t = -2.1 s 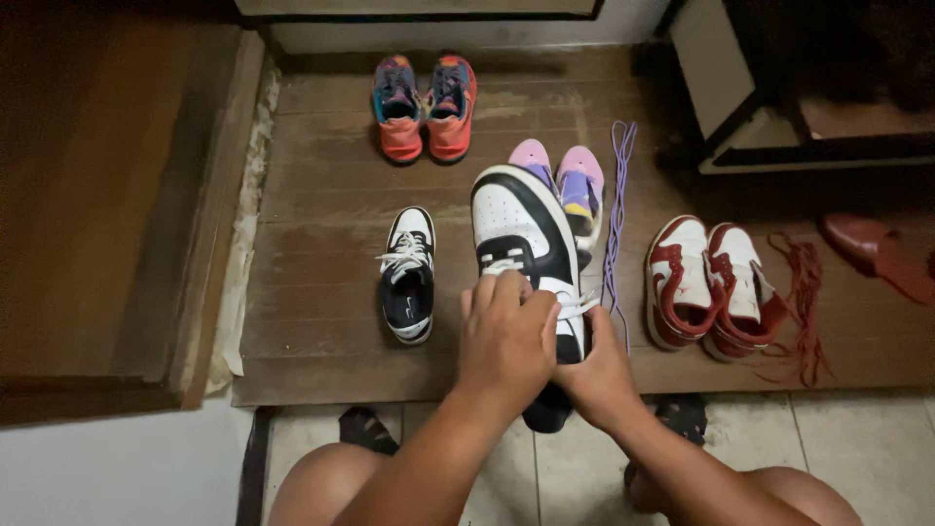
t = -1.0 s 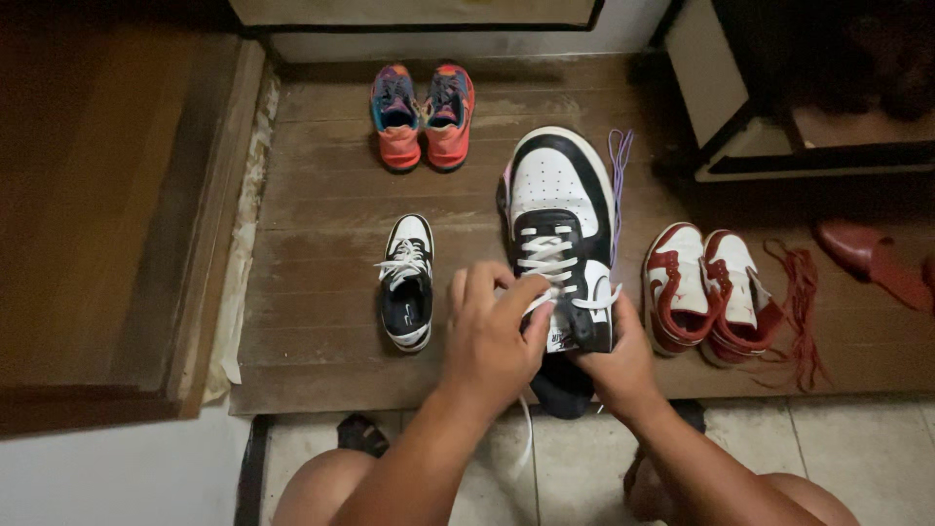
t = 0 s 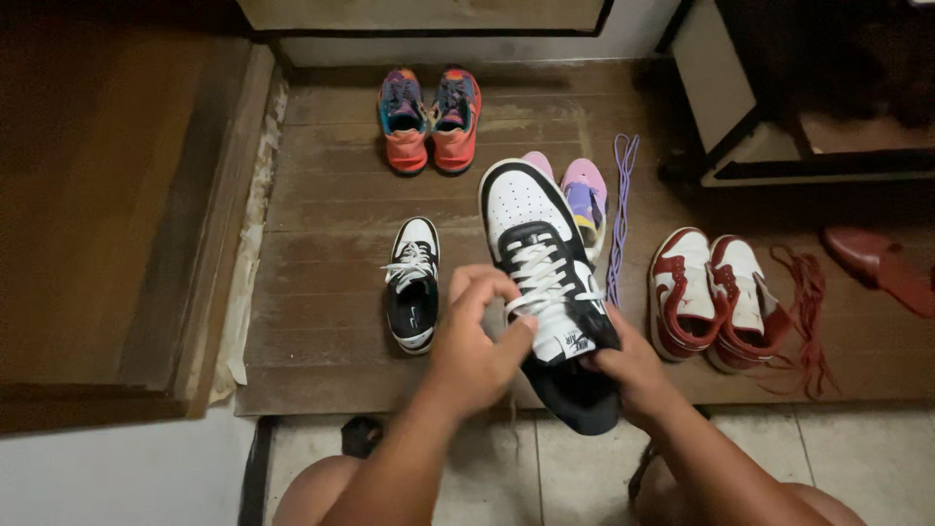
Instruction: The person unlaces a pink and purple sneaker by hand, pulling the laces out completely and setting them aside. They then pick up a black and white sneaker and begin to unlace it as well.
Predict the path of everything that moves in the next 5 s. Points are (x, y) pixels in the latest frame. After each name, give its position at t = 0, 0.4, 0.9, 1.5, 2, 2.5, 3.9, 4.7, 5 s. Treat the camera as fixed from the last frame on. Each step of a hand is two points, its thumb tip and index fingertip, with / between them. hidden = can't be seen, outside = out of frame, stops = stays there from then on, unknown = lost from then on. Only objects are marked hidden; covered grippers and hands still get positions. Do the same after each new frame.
black and white sneaker: (546, 289) (546, 284) (542, 290) (549, 288) (547, 295) (541, 293) (576, 282) (562, 284) (581, 274)
white shoelace: (536, 278) (531, 271) (527, 267) (541, 272) (523, 287) (523, 291) (549, 274) (546, 270) (566, 280)
left hand: (528, 316)/(518, 294) (558, 331)/(546, 299) (538, 318)/(537, 291) (527, 306)/(517, 307) (534, 332)/(519, 316) (484, 311)/(487, 321) (449, 282)/(423, 250) (563, 354)/(556, 344) (468, 262)/(442, 247)
right hand: (593, 361)/(575, 304) (585, 361)/(580, 297) (571, 366)/(580, 306) (591, 352)/(579, 300) (581, 355)/(597, 295) (585, 353)/(591, 299) (592, 337)/(604, 299) (588, 342)/(588, 305) (603, 350)/(602, 297)

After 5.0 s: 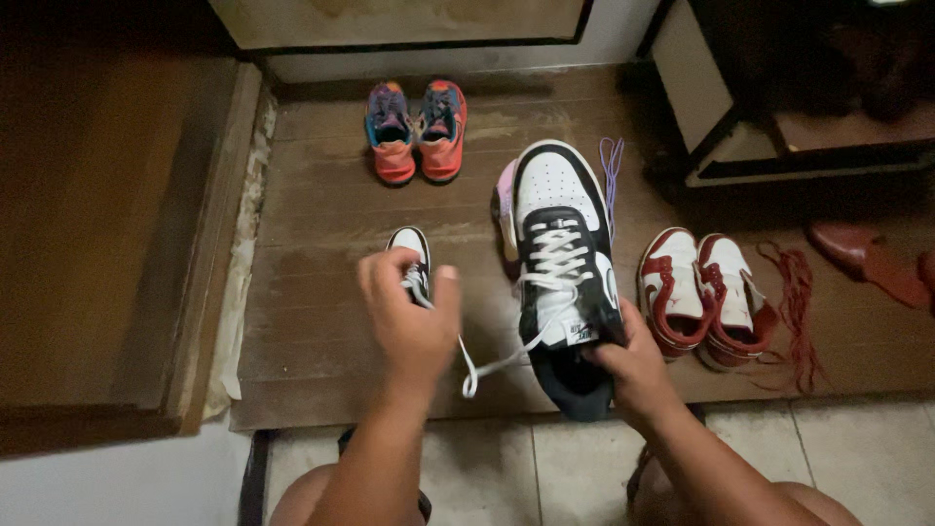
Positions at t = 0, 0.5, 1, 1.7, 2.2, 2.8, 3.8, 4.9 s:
black and white sneaker: (567, 278) (554, 278) (543, 298) (546, 310) (552, 328) (580, 306) (545, 324) (499, 303)
white shoelace: (546, 285) (531, 279) (538, 287) (542, 302) (525, 307) (550, 291) (551, 301) (520, 282)
left hand: (450, 271)/(424, 257) (507, 317)/(491, 288) (512, 326)/(511, 292) (519, 345)/(529, 324) (402, 277)/(398, 284) (441, 293)/(406, 277) (539, 335)/(518, 326) (473, 297)/(453, 301)
right hand: (591, 353)/(589, 300) (591, 359)/(576, 301) (561, 366)/(583, 280) (584, 346)/(585, 296) (588, 340)/(591, 292) (621, 322)/(625, 282) (568, 346)/(563, 324) (641, 318)/(654, 340)

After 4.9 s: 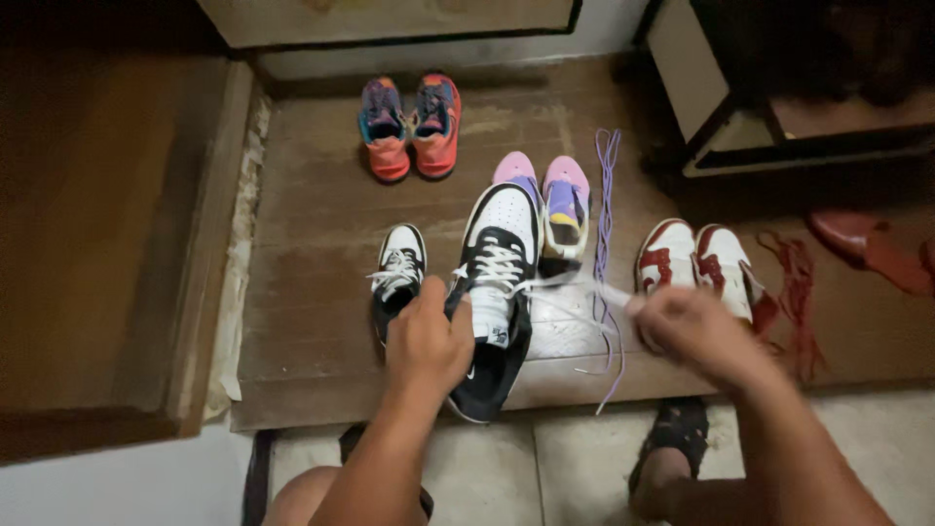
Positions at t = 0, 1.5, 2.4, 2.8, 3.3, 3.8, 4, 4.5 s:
black and white sneaker: (492, 300) (543, 291) (536, 302) (541, 304) (520, 310) (537, 309) (538, 315) (530, 334)
white shoelace: (514, 278) (534, 265) (513, 286) (514, 290) (499, 301) (515, 289) (513, 298) (504, 281)
left hand: (466, 294)/(446, 298) (518, 316)/(499, 318) (502, 312)/(505, 298) (508, 320)/(512, 310) (503, 318)/(483, 314) (514, 331)/(503, 307) (502, 320)/(507, 319) (438, 284)/(418, 258)
right hand: (637, 311)/(650, 333) (561, 349)/(582, 274) (567, 371)/(587, 277) (565, 371)/(589, 277) (553, 374)/(563, 280) (570, 367)/(584, 284) (562, 365)/(579, 286) (560, 359)/(553, 301)

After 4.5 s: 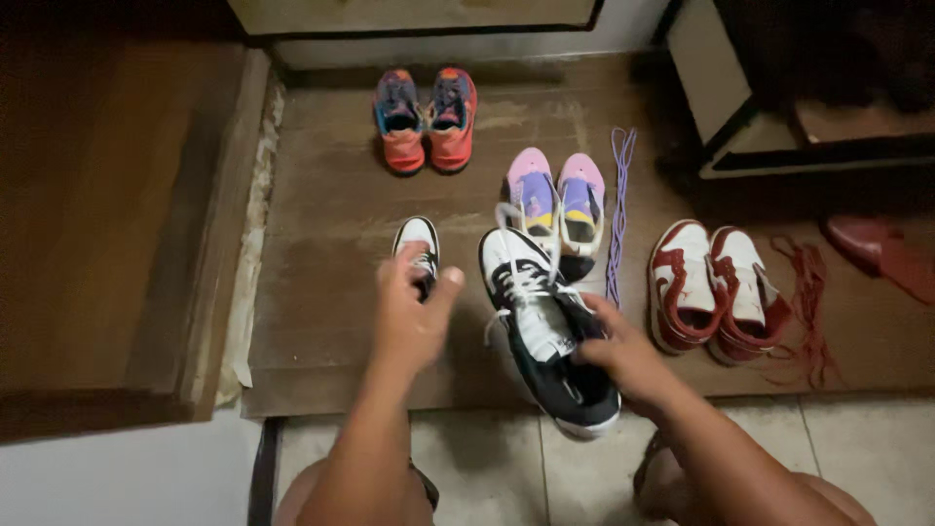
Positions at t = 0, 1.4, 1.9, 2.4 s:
black and white sneaker: (548, 330) (548, 324) (541, 343) (537, 311)
white shoelace: (523, 278) (522, 288) (504, 323) (522, 276)
left hand: (462, 277)/(441, 251) (516, 318)/(500, 318) (563, 324)/(558, 321) (529, 340)/(489, 297)
right hand: (578, 356)/(571, 298) (572, 366)/(585, 296) (568, 376)/(565, 335) (569, 369)/(585, 294)

